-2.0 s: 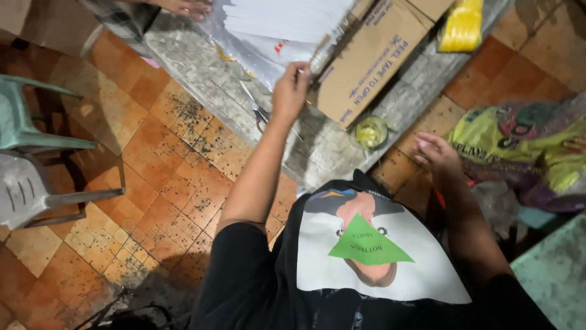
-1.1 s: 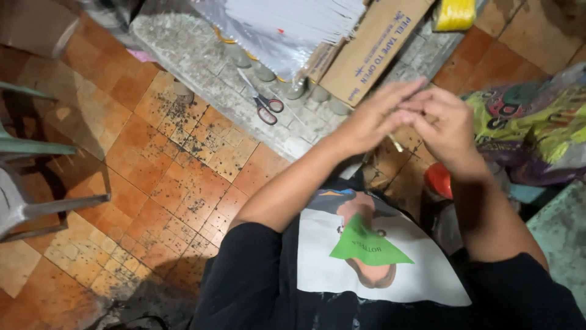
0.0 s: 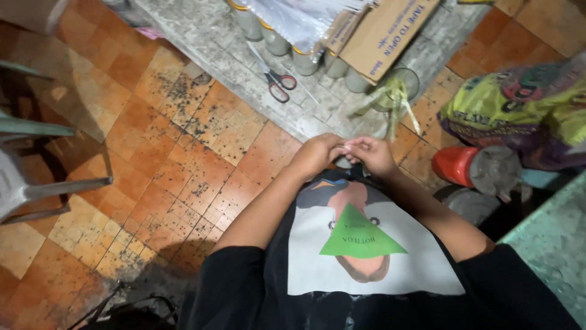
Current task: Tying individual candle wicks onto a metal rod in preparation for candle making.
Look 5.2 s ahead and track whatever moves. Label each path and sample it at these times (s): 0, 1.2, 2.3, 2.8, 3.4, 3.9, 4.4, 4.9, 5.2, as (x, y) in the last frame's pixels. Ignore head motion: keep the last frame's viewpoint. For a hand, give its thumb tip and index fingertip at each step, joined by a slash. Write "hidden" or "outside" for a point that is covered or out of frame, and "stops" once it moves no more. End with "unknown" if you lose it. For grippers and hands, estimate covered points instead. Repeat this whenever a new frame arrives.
thin white threading rod: (309, 93) (309, 93) (308, 97) (317, 118) (298, 137) (314, 131) (306, 150) (315, 147) (320, 142)
yellow plastic tie string: (346, 147) (396, 100) hidden (312, 133) (296, 139) (305, 136) (283, 143) (311, 145) (305, 129)
left hand: (347, 150)/(346, 145) (397, 103)/(396, 99) (310, 91)/(299, 96) (320, 117)/(317, 123) (298, 133)/(289, 136) (296, 148)/(290, 153) (262, 128)/(267, 107) (309, 148)/(309, 146) (297, 132)/(298, 130)
right hand: (348, 148)/(348, 143) (396, 104)/(399, 100) (436, 130)/(467, 80) (350, 145)/(346, 134) (302, 140)/(302, 126) (320, 132)/(320, 126) (299, 149)/(300, 143) (320, 141)/(319, 141) (330, 134)/(317, 131)

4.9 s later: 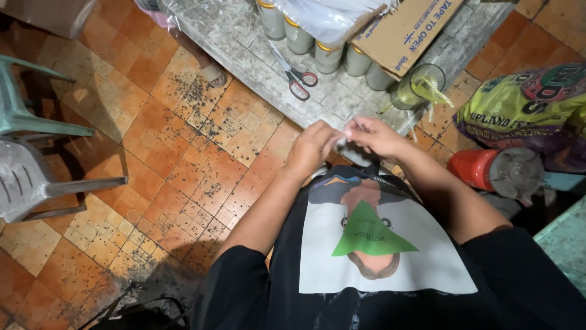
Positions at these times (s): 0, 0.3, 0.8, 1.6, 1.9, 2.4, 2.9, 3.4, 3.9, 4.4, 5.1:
thin white threading rod: (348, 138) (354, 132) (359, 128) (360, 130) (355, 128) (363, 138) (361, 129) (359, 129) (344, 109) (313, 78) (339, 95)
yellow plastic tie string: (342, 137) (339, 119) (350, 119) (354, 130) (351, 126) (350, 115) (352, 116) (349, 119) (328, 111) (303, 70) hidden
left hand: (341, 139)/(340, 137) (332, 121)/(334, 119) (346, 115)/(347, 113) (348, 133)/(349, 130) (350, 130)/(351, 126) (347, 112)/(345, 108) (349, 110)/(346, 106) (350, 113)/(347, 106) (320, 80)/(309, 69) (281, 126)/(281, 121) (354, 43)/(349, 44)
right hand: (351, 133)/(350, 133) (364, 125)/(349, 122) (361, 127)/(352, 122) (354, 128)/(354, 127) (354, 124)/(353, 125) (360, 122)/(348, 122) (355, 125)/(348, 119) (351, 127)/(345, 117) (348, 114)/(342, 107) (320, 85)/(310, 76) (410, 145)/(405, 130)

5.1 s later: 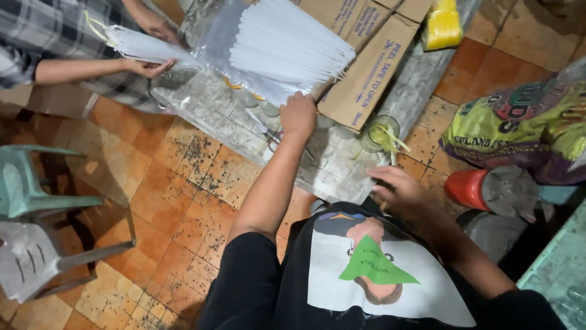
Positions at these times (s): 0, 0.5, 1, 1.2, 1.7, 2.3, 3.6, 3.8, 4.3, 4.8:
bunch of white candles: (291, 44) (253, 19) (294, 123) (315, 177) (345, 187) (349, 196) (338, 182) (337, 184) (333, 175) (331, 182)
long wooden stick: (331, 81) (337, 98) (345, 124) (349, 139) (387, 176) (420, 186) (420, 205) (415, 200) (404, 169) (405, 179)
thin white threading rod: (309, 153) (309, 153) (309, 153) (309, 153) (309, 153) (309, 153) (309, 153) (295, 144) (300, 164) (281, 175)
left hand: (312, 104)/(309, 105) (234, 17)/(231, 25) unknown
right hand: (374, 189)/(367, 175) (420, 184)/(412, 165) (430, 106)/(452, 57) (376, 151)/(374, 109) (401, 191)/(402, 182) (363, 194)/(374, 189) (403, 205)/(405, 198) (400, 201)/(399, 195) (390, 178)/(392, 170) (390, 189)/(392, 181)

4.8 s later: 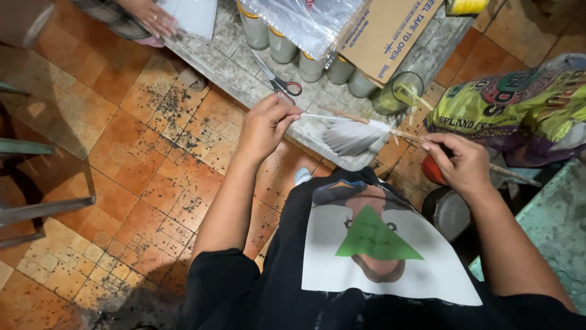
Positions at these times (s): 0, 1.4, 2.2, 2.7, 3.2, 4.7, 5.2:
bunch of white candles: (355, 137) (351, 134) (343, 135) (329, 121) (343, 94) (349, 126) (345, 124)
long wooden stick: (426, 142) (421, 141) (409, 140) (472, 121) outside hidden hidden
thin white threading rod: (322, 116) (318, 109) (369, 128) (341, 79) (368, 68) (374, 112) (370, 99)
yellow plastic tie string: hidden hidden hidden hidden hidden (328, 80) (312, 100)
left hand: (296, 115)/(301, 112) (291, 101)/(296, 100) (337, 120)/(338, 118) (305, 102)/(308, 99) (330, 89)/(333, 86) (332, 79)/(329, 66) (420, 149)/(416, 141)
right hand: (425, 146)/(427, 138) (416, 142)/(416, 134) (401, 137)/(401, 132) (493, 135)/(485, 118) (452, 1)/outside (349, 97)/(340, 96) (350, 92)/(343, 101)

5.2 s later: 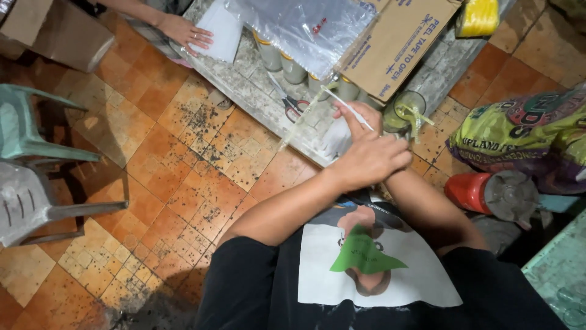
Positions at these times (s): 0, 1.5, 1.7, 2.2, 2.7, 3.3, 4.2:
bunch of white candles: (337, 138) (344, 138) stops
thin white threading rod: (355, 114) (312, 110) (314, 109) hidden hidden hidden hidden
yellow plastic tie string: (307, 115) (392, 146) (391, 146) (384, 130) (371, 94) (363, 85) (377, 80)
left hand: (407, 162)/(404, 155) (319, 106)/(316, 106) (320, 123)/(320, 120) (345, 88)/(349, 86) (375, 94)/(376, 87) (366, 87)/(362, 60) (377, 102)/(372, 74)
right hand: (341, 108)/(336, 116) (353, 105)/(348, 85) (355, 106)/(363, 75) (357, 104)/(370, 72) (353, 104)/(338, 98) (357, 99)/(356, 92) (368, 91)/(373, 88)

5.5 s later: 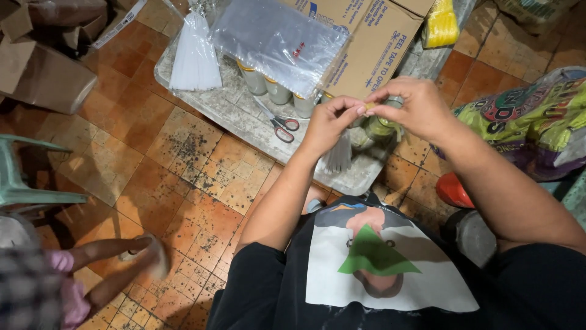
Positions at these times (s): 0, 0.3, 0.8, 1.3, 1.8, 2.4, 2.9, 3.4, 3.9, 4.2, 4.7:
yellow plastic tie string: (368, 112) (367, 109) (375, 114) (358, 118) (358, 122) (350, 123) (346, 119) (349, 121) (357, 123) (353, 112) (356, 109)
left hand: (365, 108)/(366, 105) (367, 110)/(367, 106) (371, 116)/(374, 111) (350, 118)/(352, 118) (355, 126)/(355, 122) (346, 123)/(349, 125) (343, 121)/(346, 118) (350, 119)/(346, 114) (357, 119)/(356, 116) (350, 116)/(351, 114) (351, 128)/(345, 117)
right hand: (369, 111)/(369, 102) (371, 108)/(370, 106) (369, 114)/(365, 115) (358, 122)/(360, 117) (361, 123)/(361, 120) (357, 119)/(355, 115) (343, 124)/(348, 118) (354, 115)/(354, 115) (361, 114)/(361, 117) (361, 108)/(359, 99) (346, 122)/(350, 118)

